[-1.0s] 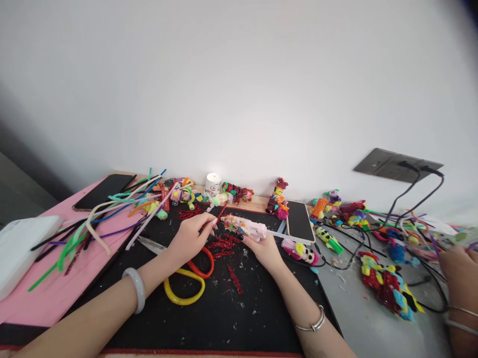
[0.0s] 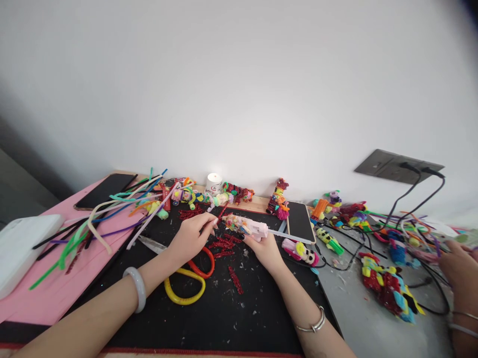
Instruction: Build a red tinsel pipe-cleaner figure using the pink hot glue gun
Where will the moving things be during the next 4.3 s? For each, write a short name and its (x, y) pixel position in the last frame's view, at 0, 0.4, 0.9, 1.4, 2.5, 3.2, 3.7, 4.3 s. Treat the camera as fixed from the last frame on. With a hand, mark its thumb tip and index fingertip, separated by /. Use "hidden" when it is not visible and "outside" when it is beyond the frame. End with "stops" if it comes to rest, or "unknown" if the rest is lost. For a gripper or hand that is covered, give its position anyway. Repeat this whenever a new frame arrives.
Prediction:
pink hot glue gun: (249, 227) (249, 226) (250, 225) (251, 224) (253, 222) (254, 221) (255, 221) (257, 215)
right hand: (243, 236)/(240, 224) (244, 235)/(241, 223) (244, 234)/(242, 223) (245, 233)/(243, 222) (246, 231)/(244, 221) (247, 230)/(246, 221) (248, 229)/(247, 219) (258, 226)/(257, 217)

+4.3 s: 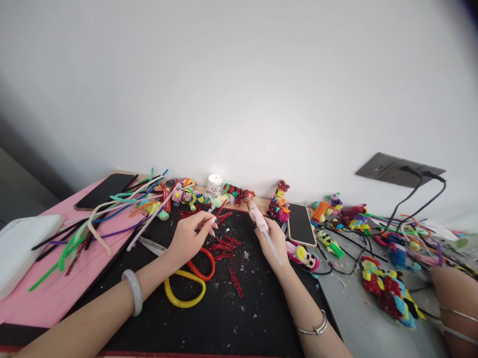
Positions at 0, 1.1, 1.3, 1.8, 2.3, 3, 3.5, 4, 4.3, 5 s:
pink hot glue gun: (258, 217) (246, 232) (246, 232) (248, 230) (252, 228) (245, 231) (246, 230) (249, 226) stops
red tinsel pipe-cleaner piece: (220, 211) (219, 211) (218, 211) (218, 210) (219, 210) (218, 210) (217, 210) (216, 208) (215, 207) (233, 230)
left hand: (214, 220)/(216, 225) (212, 221)/(214, 225) (211, 221)/(214, 225) (211, 221)/(214, 226) (211, 220)/(213, 225) (211, 220)/(214, 225) (212, 221)/(214, 225) (212, 218)/(213, 223) (212, 216)/(213, 222) (229, 235)/(230, 242)
right hand: (259, 228)/(258, 219) (247, 239)/(242, 232) (248, 239)/(243, 231) (251, 236)/(246, 228) (252, 235)/(248, 227) (248, 238)/(243, 229) (248, 237)/(244, 227) (250, 234)/(248, 224) (260, 232)/(258, 220) (242, 239)/(237, 236)

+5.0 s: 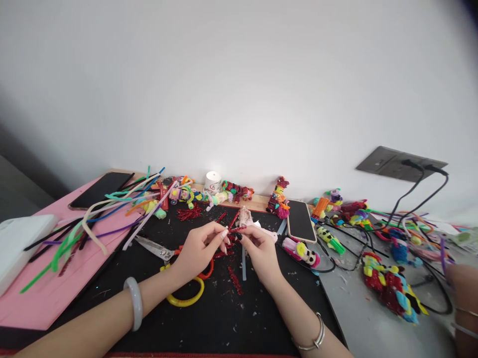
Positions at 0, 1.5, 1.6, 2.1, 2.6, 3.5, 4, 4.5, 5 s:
red tinsel pipe-cleaner piece: (232, 227) (230, 239) stops
left hand: (227, 232)/(228, 239) (228, 235)/(225, 247) (228, 236)/(225, 248) (229, 238)/(226, 250) stops
right hand: (240, 236)/(235, 234) (239, 238)/(239, 245) (239, 240)/(239, 246) (238, 239)/(238, 248) stops

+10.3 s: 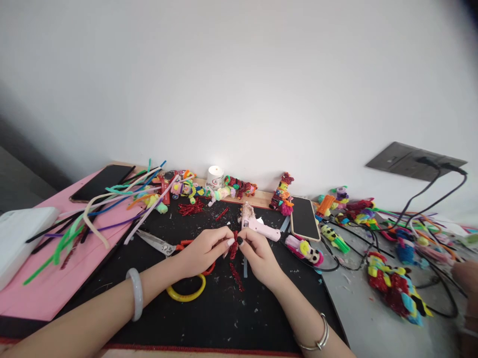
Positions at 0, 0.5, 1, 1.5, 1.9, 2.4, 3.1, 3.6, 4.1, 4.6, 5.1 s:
left hand: (233, 240)/(230, 252) (233, 241)/(229, 252) (229, 232)/(226, 242) (229, 233)/(227, 243) (229, 233)/(227, 243) (228, 234)/(226, 244) (232, 238)/(229, 248) stops

